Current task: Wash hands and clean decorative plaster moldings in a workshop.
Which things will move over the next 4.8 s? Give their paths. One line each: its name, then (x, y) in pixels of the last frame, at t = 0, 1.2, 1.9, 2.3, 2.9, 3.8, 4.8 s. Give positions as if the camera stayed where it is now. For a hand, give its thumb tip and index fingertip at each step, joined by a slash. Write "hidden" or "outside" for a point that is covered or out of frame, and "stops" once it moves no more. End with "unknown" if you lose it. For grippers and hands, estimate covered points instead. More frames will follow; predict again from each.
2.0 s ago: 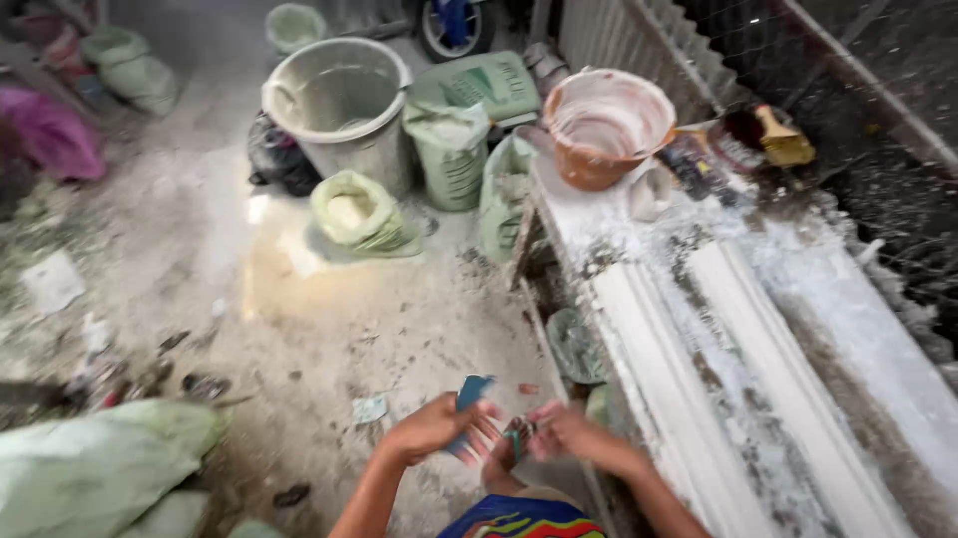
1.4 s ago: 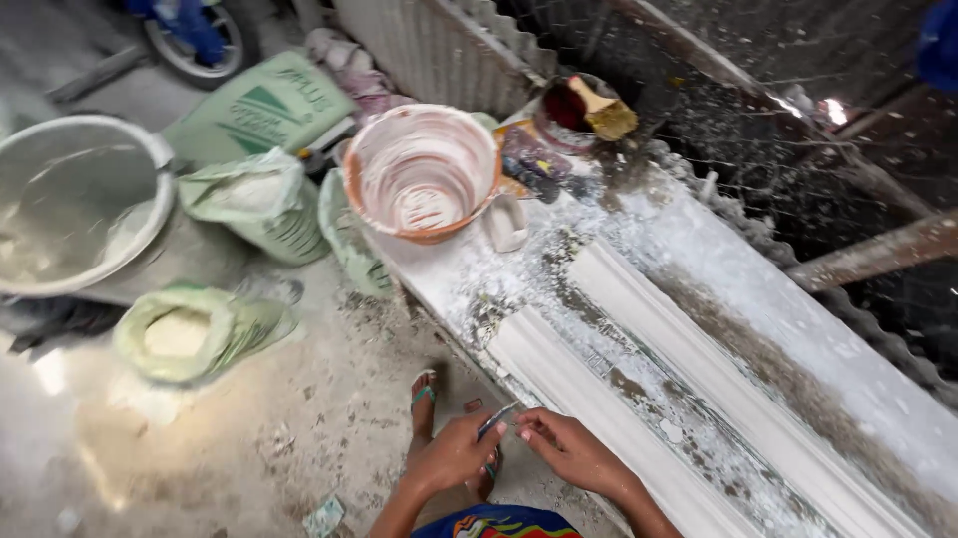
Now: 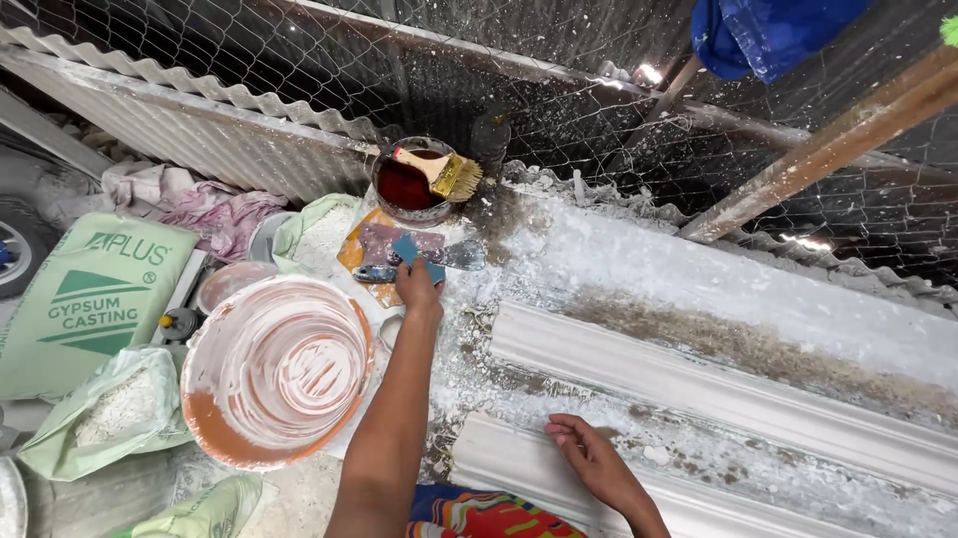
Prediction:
blue printed shirt rag: (766, 33) (766, 33) (766, 33) (766, 33) outside (665, 341) outside
left hand: (418, 256)/(419, 257) (493, 357)/(483, 360) (550, 365)/(542, 333) (736, 117)/(700, 67) (830, 79)/(800, 110) unknown
right hand: (561, 436)/(551, 419) (568, 440)/(586, 446) (595, 445)/(594, 422) (673, 409)/(659, 392) (692, 373)/(675, 362) (710, 340)/(686, 321) outside

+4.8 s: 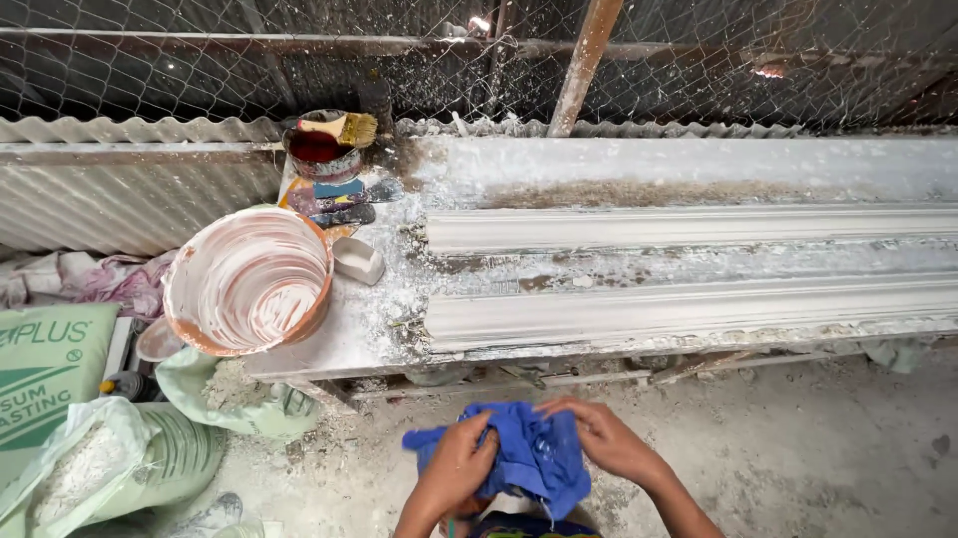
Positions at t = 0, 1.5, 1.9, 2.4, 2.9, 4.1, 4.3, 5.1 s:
blue printed shirt rag: (516, 453) (531, 469) (518, 455) (522, 477) (476, 476) (486, 479) (478, 484) (430, 476)
left hand: (492, 433)/(499, 426) (453, 412)/(465, 408) (451, 416)/(456, 408) (482, 413)/(480, 400) (492, 423)/(488, 406) (521, 448)/(507, 407) (497, 442)/(485, 413) (448, 442)/(453, 434)
right hand: (566, 424)/(543, 418) (567, 341)/(575, 330) (508, 305)/(511, 302) (448, 329)/(446, 322) (501, 408)/(460, 413) (508, 436)/(518, 382) (493, 452)/(498, 406) (494, 495)/(491, 438)

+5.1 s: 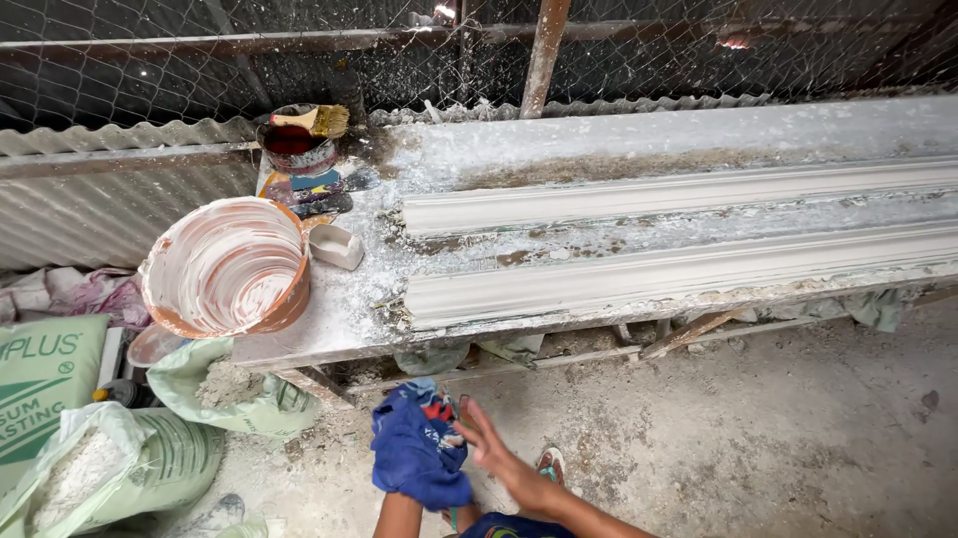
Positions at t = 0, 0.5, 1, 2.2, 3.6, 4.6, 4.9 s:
blue printed shirt rag: (418, 445) (455, 440) (386, 443) (445, 421) (457, 441) (549, 398) (531, 363)
left hand: (435, 414)/(440, 407) (431, 428)/(427, 411) (448, 415)/(440, 392) (491, 401)/(487, 380) (486, 428)/(494, 411) (587, 356)/(606, 362) (562, 329)/(569, 330)
right hand: (472, 450)/(471, 400) (455, 424)/(451, 397) (482, 461)/(467, 427) (450, 433)/(468, 347) (479, 397)/(465, 357) (453, 216)/(433, 199) (480, 198)/(468, 186)

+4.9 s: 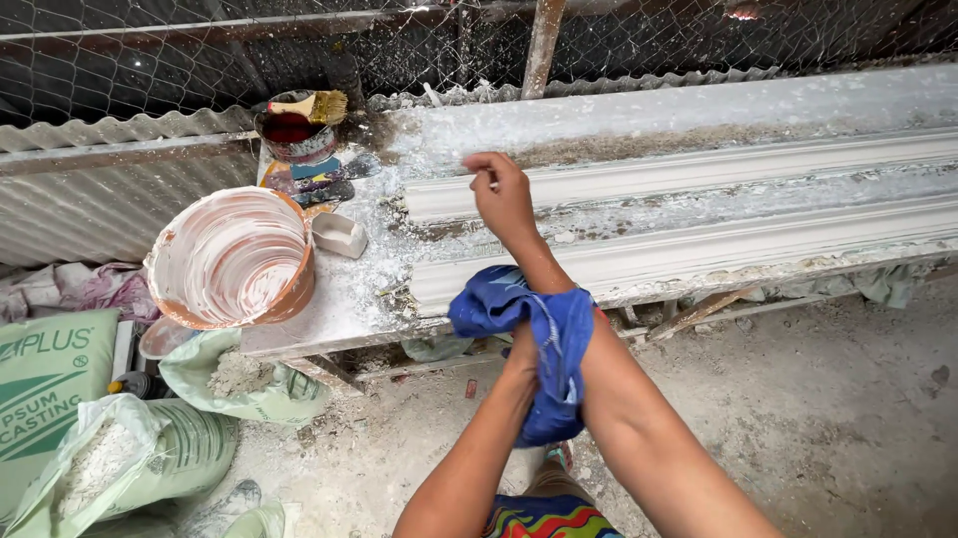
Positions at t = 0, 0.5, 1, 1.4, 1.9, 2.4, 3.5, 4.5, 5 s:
blue printed shirt rag: (536, 338) (536, 346) (504, 319) (506, 305) (496, 327) (486, 349) (485, 348) (487, 332) (501, 359)
left hand: (566, 303)/(573, 304) (552, 299)/(556, 296) (546, 279)/(547, 271) (524, 277)/(524, 266) (506, 278)/(502, 265) (490, 287)/(495, 295) (501, 315)/(480, 283) (530, 287)/(521, 255) (506, 286)/(508, 277)
right hand: (480, 173)/(467, 161) (517, 168)/(517, 156) (488, 130)/(463, 125) (464, 149)/(455, 159) (480, 250)/(487, 238) (508, 340)/(509, 314) (530, 268)/(455, 252) (622, 285)/(620, 226) (543, 304)/(525, 254)

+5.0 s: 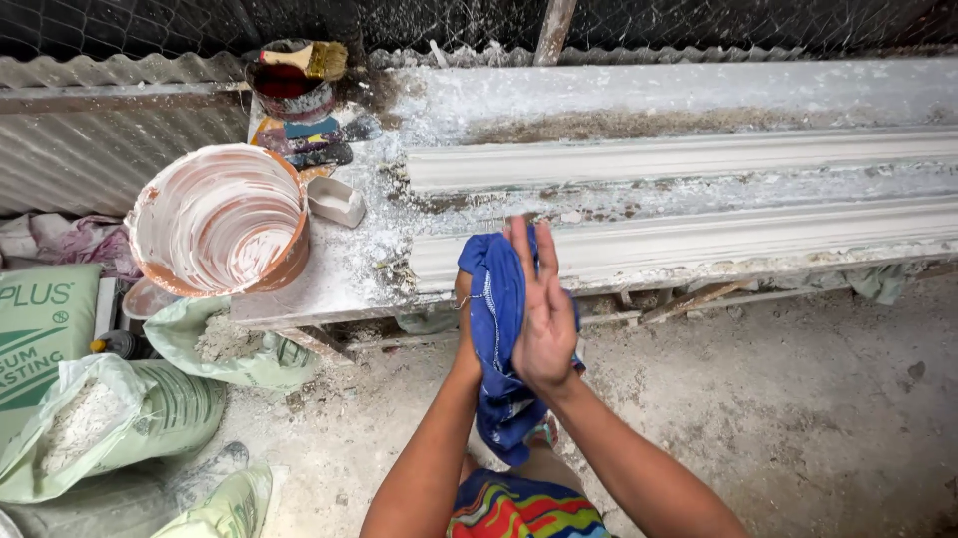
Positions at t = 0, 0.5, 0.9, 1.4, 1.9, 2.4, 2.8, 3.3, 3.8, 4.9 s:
blue printed shirt rag: (501, 336) (479, 375) (466, 403) (484, 369) (514, 353) (557, 307) (483, 319) (496, 275) (447, 283) (406, 362)
left hand: (511, 261)/(513, 251) (505, 289)/(490, 273) (544, 191)/(541, 167) (506, 281)/(499, 266) (495, 317)/(493, 286) (450, 259)/(511, 224) (426, 176)/(466, 132) (520, 189)/(482, 147) (508, 243)/(427, 242) (409, 356)/(354, 333)
right hand: (551, 283)/(535, 229) (517, 400)/(498, 329) (460, 367)/(449, 355) (506, 313)/(485, 313) (512, 297)/(487, 291) (540, 288)/(534, 261) (465, 310)/(475, 238) (506, 211)/(486, 188) (429, 256)/(401, 257) (378, 337)/(351, 342)

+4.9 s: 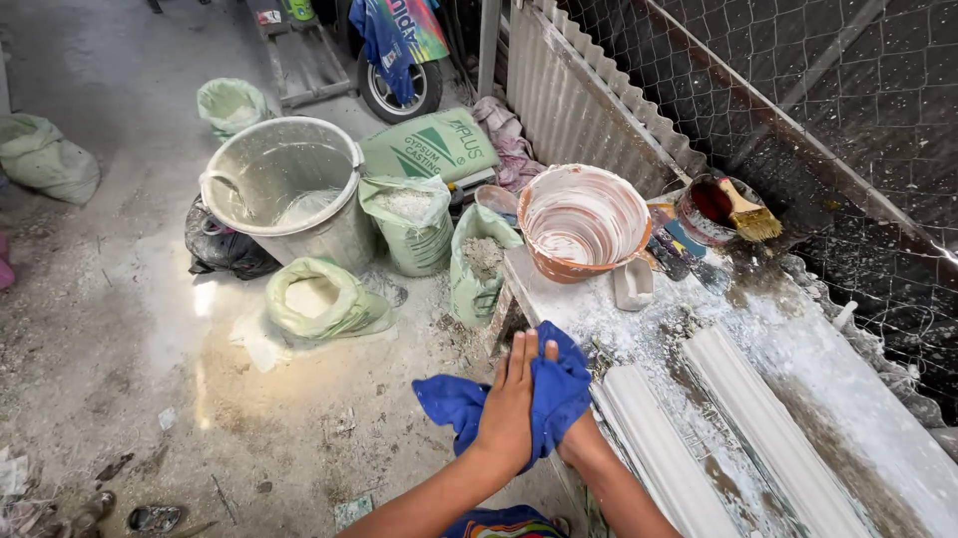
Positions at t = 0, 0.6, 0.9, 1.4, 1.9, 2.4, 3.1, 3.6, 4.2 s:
blue printed shirt rag: (531, 396) (535, 422) (539, 422) (554, 418) (556, 418) (569, 417) (539, 432) (490, 409) (616, 391)
left hand: (540, 396)/(544, 341) (517, 395)/(512, 355) (509, 407)/(516, 374) (509, 374)/(524, 372) (547, 397)/(565, 404) (559, 418)/(552, 402) (521, 402)/(517, 388) (539, 393)/(542, 379) (629, 455)/(606, 364)
right hand: (545, 362)/(530, 343) (529, 396)/(519, 380) (529, 402)/(520, 394) (557, 399)/(547, 405) (545, 399)/(542, 393) (556, 400)/(549, 394) (542, 415)/(531, 399) (571, 466)/(577, 384) (664, 445)/(620, 399)

